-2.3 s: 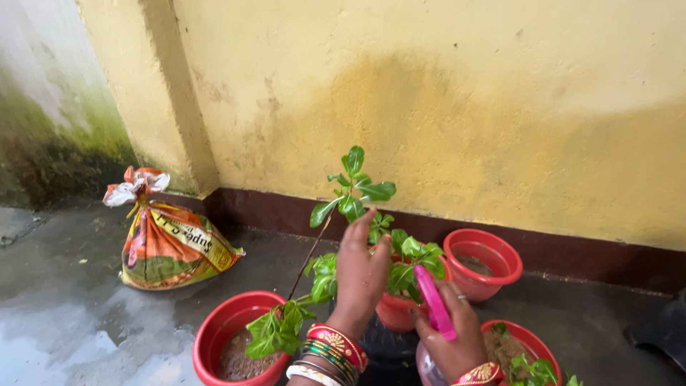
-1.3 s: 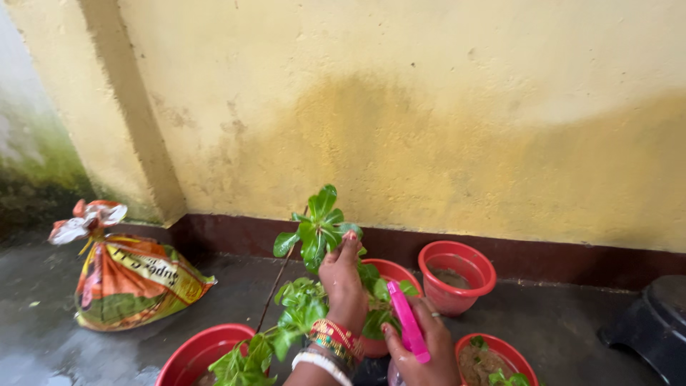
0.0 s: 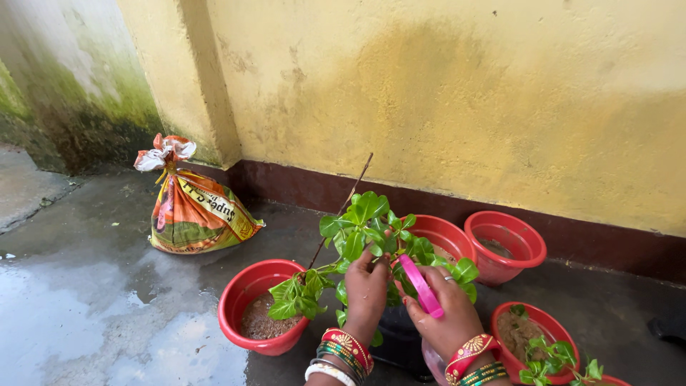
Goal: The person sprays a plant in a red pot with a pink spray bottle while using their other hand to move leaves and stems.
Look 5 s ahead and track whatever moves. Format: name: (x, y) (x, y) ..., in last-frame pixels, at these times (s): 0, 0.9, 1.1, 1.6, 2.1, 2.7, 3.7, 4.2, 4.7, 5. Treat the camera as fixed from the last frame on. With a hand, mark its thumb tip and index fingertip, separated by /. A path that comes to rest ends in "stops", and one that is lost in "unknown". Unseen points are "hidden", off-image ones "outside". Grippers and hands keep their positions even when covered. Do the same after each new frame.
pink spray bottle: (430, 306) (444, 304) (450, 308) (456, 322) (472, 335) (478, 343) (445, 341) (453, 342) (469, 341) (474, 339)
left hand: (389, 256)/(387, 232) (383, 255)/(388, 234) (367, 252)/(373, 237) (354, 258)/(352, 241) (398, 263)/(407, 252) (426, 270)/(420, 250) (327, 243)/(333, 234) (370, 247)/(383, 243) (389, 265)/(394, 250) (340, 276)/(359, 264)
right hand: (408, 302)/(412, 268) (417, 295)/(427, 262) (422, 297)/(436, 262) (428, 313)/(438, 284) (440, 323)/(451, 291) (447, 334)/(453, 304) (415, 331)/(418, 295) (420, 331)/(424, 294) (437, 329)/(443, 296) (441, 326)/(449, 297)

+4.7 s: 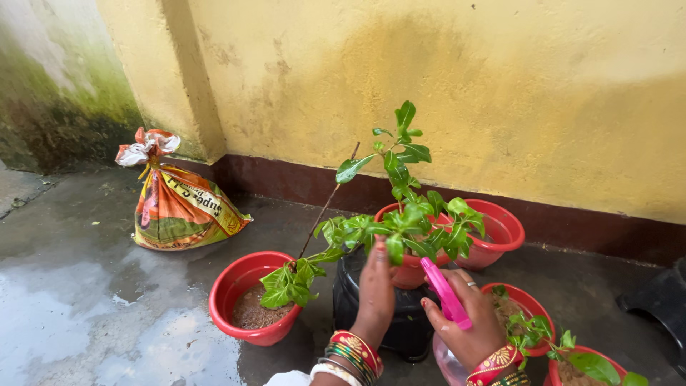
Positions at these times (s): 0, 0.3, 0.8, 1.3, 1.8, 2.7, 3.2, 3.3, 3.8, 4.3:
pink spray bottle: (454, 311) (459, 309) (440, 306) (462, 304) (444, 302) (425, 301) (452, 301) (461, 303) (484, 306) (480, 304)
left hand: (377, 247)/(382, 234) (330, 260)/(348, 249) (374, 244)/(380, 242) (404, 250)/(402, 248) (368, 236)/(371, 237) (384, 254)/(386, 245) (404, 262)/(404, 254) (411, 262)/(410, 254) (434, 257)/(418, 250) (438, 241)/(438, 239)
right hand: (425, 302)/(430, 272) (428, 300)/(436, 273) (413, 303)/(416, 269) (430, 295)/(439, 266) (416, 294)/(421, 260) (403, 298)/(402, 276) (426, 297)/(434, 271) (434, 298)/(443, 273) (456, 298)/(467, 277) (453, 301)/(463, 277)

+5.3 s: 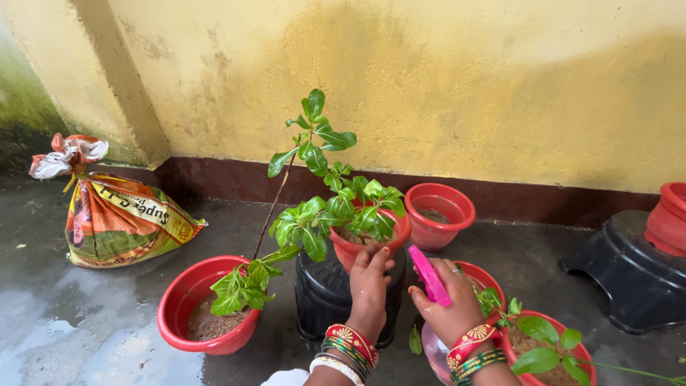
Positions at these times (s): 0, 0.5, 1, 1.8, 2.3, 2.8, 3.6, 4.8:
pink spray bottle: (437, 292) (429, 291) (454, 292) (435, 287) (435, 284) (438, 272) (430, 275) (422, 277)
left hand: (385, 250)/(385, 244) (363, 249)/(361, 241) (410, 246)/(410, 235) (386, 238)/(383, 225) (386, 246)/(379, 224) (395, 238)/(396, 222) (374, 239)/(371, 208) (377, 238)/(371, 210)
right hand: (412, 290)/(419, 267) (402, 289)/(407, 266) (426, 285)/(435, 258) (408, 285)/(415, 257) (408, 281)/(413, 257) (410, 264)/(420, 236) (403, 271)/(411, 243) (397, 277)/(405, 250)

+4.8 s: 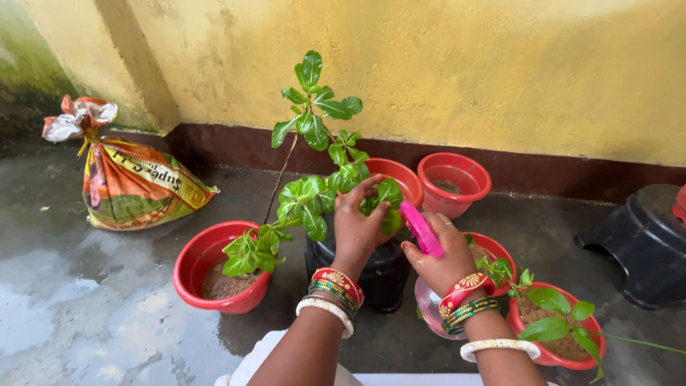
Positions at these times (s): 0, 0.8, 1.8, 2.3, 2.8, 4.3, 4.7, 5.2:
pink spray bottle: (431, 246) (429, 249) (433, 262) (426, 255) (417, 254) (410, 246) stops
left hand: (386, 207)/(380, 178) (400, 202)/(387, 188) (381, 227)/(367, 211) (375, 228)/(363, 204) (369, 219)/(362, 204) (348, 193)/(350, 195) (356, 202)/(360, 192) (348, 208)/(350, 191)
right hand: (405, 245)/(414, 218) (405, 252)/(414, 223) (409, 265)/(417, 242) (406, 258)/(413, 238) (400, 258)/(402, 237) (386, 242)/(391, 210) (386, 245)/(393, 221) (385, 249)/(389, 224)

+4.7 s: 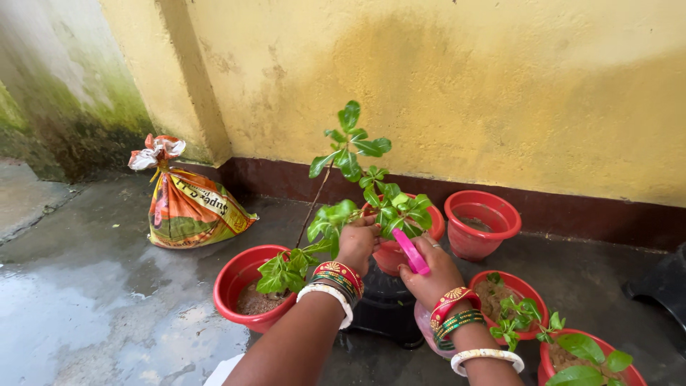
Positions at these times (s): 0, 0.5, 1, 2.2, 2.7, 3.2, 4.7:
pink spray bottle: (422, 268) (421, 271) (418, 268) (411, 246) (418, 245) (421, 239) (440, 267)
left hand: (377, 227)/(382, 219) (369, 232)/(372, 217) (371, 233)/(374, 226) (354, 181)/(345, 186) (370, 205)/(357, 195) (374, 179)/(360, 171) (391, 257)/(388, 245)
right hand: (400, 267)/(407, 244) (400, 271)/(405, 248) (400, 265)/(404, 244) (389, 241)/(393, 216) (395, 240)/(402, 215) (397, 231)/(408, 208) (417, 261)/(427, 234)

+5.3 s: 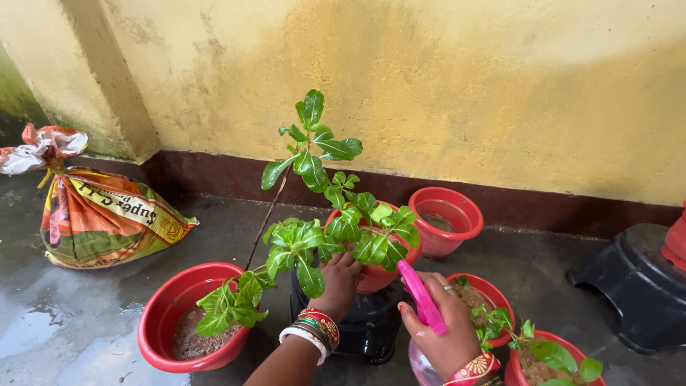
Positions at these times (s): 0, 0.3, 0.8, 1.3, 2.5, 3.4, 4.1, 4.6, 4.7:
pink spray bottle: (430, 314) (437, 324) (440, 340) (450, 335) (435, 345) (440, 356) (425, 353) stops
red pot with tall leafy plant: (373, 247) (355, 252) (358, 247) (363, 245) (360, 251) stops
left hand: (359, 277)/(360, 269) (389, 289)/(387, 276) (347, 293)/(339, 262) (374, 283)/(375, 268) (374, 280)/(355, 274) (364, 276)/(360, 270) (366, 286)/(364, 265) (366, 297)/(359, 270) (365, 299)/(360, 273)
right hand: (402, 308)/(408, 277) (409, 320)/(414, 284) (411, 340)/(416, 313) (418, 326)/(422, 294) (397, 346)/(401, 310) (409, 358)/(410, 323) (397, 359)/(398, 333) stops

